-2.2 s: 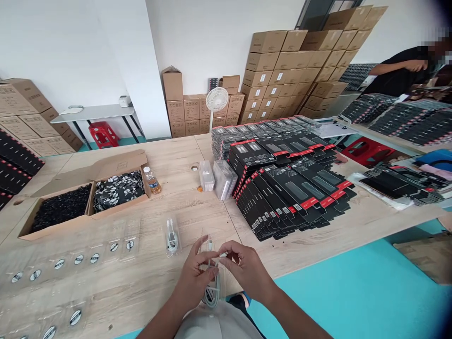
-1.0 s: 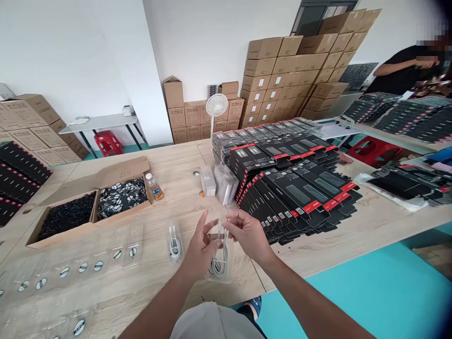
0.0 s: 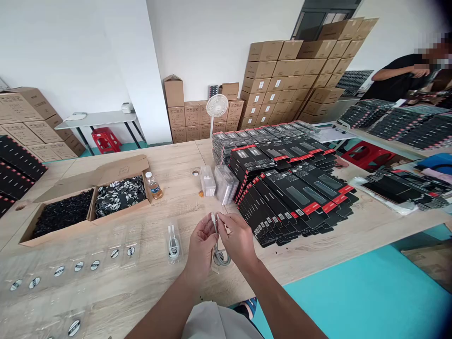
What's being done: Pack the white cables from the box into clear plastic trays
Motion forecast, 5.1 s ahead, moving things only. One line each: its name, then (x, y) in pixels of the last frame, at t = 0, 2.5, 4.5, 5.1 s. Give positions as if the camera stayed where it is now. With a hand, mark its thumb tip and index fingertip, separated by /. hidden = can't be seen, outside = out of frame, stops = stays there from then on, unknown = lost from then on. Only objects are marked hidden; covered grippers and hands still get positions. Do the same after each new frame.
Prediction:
coiled white cable: (221, 248) (195, 215) (215, 219) (215, 219)
clear plastic tray: (220, 245) (195, 217) (214, 219) (214, 219)
clear tray packed with white cable: (173, 243) (195, 222) (210, 219) (210, 219)
left hand: (221, 233)/(213, 214) (194, 208)/(193, 206) outside unknown
right hand: (220, 219)/(213, 215) (197, 216)/(204, 213) unknown

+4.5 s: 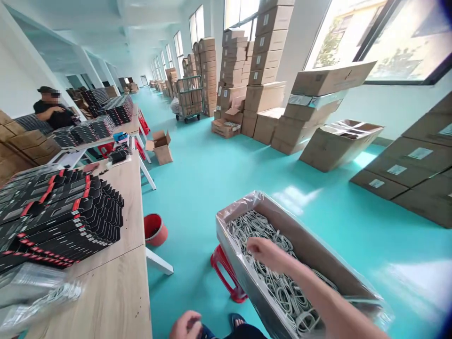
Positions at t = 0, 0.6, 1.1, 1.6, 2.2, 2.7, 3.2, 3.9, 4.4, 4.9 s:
coiled white cable: hidden hidden (270, 329) hidden hidden hidden hidden hidden hidden outside
right hand: (241, 259)/(237, 260) (265, 224)/(263, 226) outside unknown

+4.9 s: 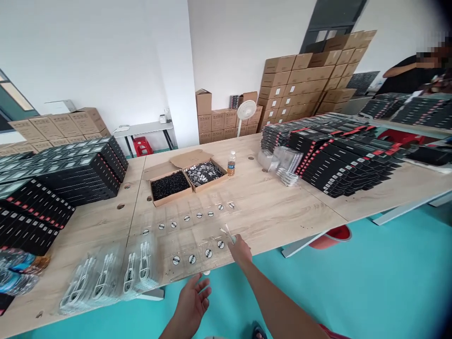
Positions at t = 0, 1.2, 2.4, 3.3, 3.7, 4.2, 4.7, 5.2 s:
coiled white cable: (232, 238) (249, 281) (242, 298) (248, 298) (237, 295) (237, 285) (242, 283) (241, 288)
clear plastic tray: (220, 239) (236, 278) (234, 289) (237, 297) (233, 289) (233, 279) (238, 275) (239, 280)
left hand: (200, 273)/(200, 274) (234, 252)/(236, 255) unknown
right hand: (229, 242)/(230, 239) (243, 262)/(239, 270) (225, 273)/(229, 284) (229, 279)/(234, 287) (230, 277)/(233, 282) (232, 264)/(232, 269) (241, 257)/(237, 266) (238, 263)/(242, 274)

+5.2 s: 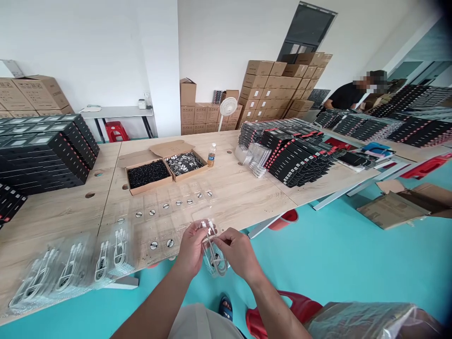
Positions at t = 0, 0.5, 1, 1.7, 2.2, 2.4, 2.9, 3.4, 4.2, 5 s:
coiled white cable: (217, 255) (220, 262) (217, 248) (215, 252) (211, 263) (211, 265) (209, 248) (215, 247) (167, 269) (115, 243)
clear plastic tray: (215, 251) (219, 259) (218, 249) (216, 253) (212, 263) (212, 265) (210, 249) (215, 248) (168, 269) (115, 244)
left hand: (211, 227)/(210, 224) (217, 229)/(215, 228) (208, 219)/(206, 224) (209, 223)/(206, 228) (214, 231)/(213, 232) (215, 233)/(213, 234) (206, 227)/(205, 222) (212, 235)/(210, 224) (162, 256)/(157, 242) (115, 251)/(112, 235)
right hand: (215, 236)/(218, 245) (219, 244)/(221, 253) (225, 257)/(225, 237) (218, 260)/(217, 247) (214, 250)/(210, 243) (210, 249)/(210, 242) (214, 265)/(208, 246) (216, 257)/(215, 253) (173, 264)/(178, 271) (122, 240)/(132, 249)

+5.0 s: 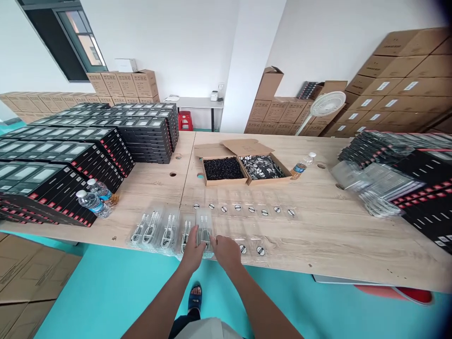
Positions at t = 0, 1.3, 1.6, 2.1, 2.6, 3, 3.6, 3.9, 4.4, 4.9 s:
left hand: (206, 243)/(201, 226) outside outside outside unknown
right hand: (212, 236)/(216, 247) outside outside outside unknown

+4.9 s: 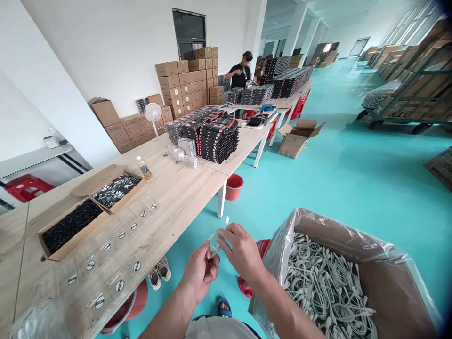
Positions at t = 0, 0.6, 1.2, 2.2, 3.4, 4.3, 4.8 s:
coiled white cable: (215, 245) (189, 243) (165, 222) (164, 182) (155, 191) (153, 195) (151, 193)
clear plastic tray: (133, 262) (133, 262) (131, 260) (152, 194) (152, 193) (153, 197) (150, 197)
left hand: (207, 239)/(207, 255) (181, 247)/(188, 262) (135, 265)/(141, 262) (144, 186)/(142, 190) (139, 184)/(142, 189) stops
right hand: (220, 236)/(217, 232) (191, 227)/(188, 226) (159, 219)/(159, 222) (159, 178)/(161, 184) (147, 189)/(150, 193) (146, 191)/(149, 196) (150, 195)/(151, 198)

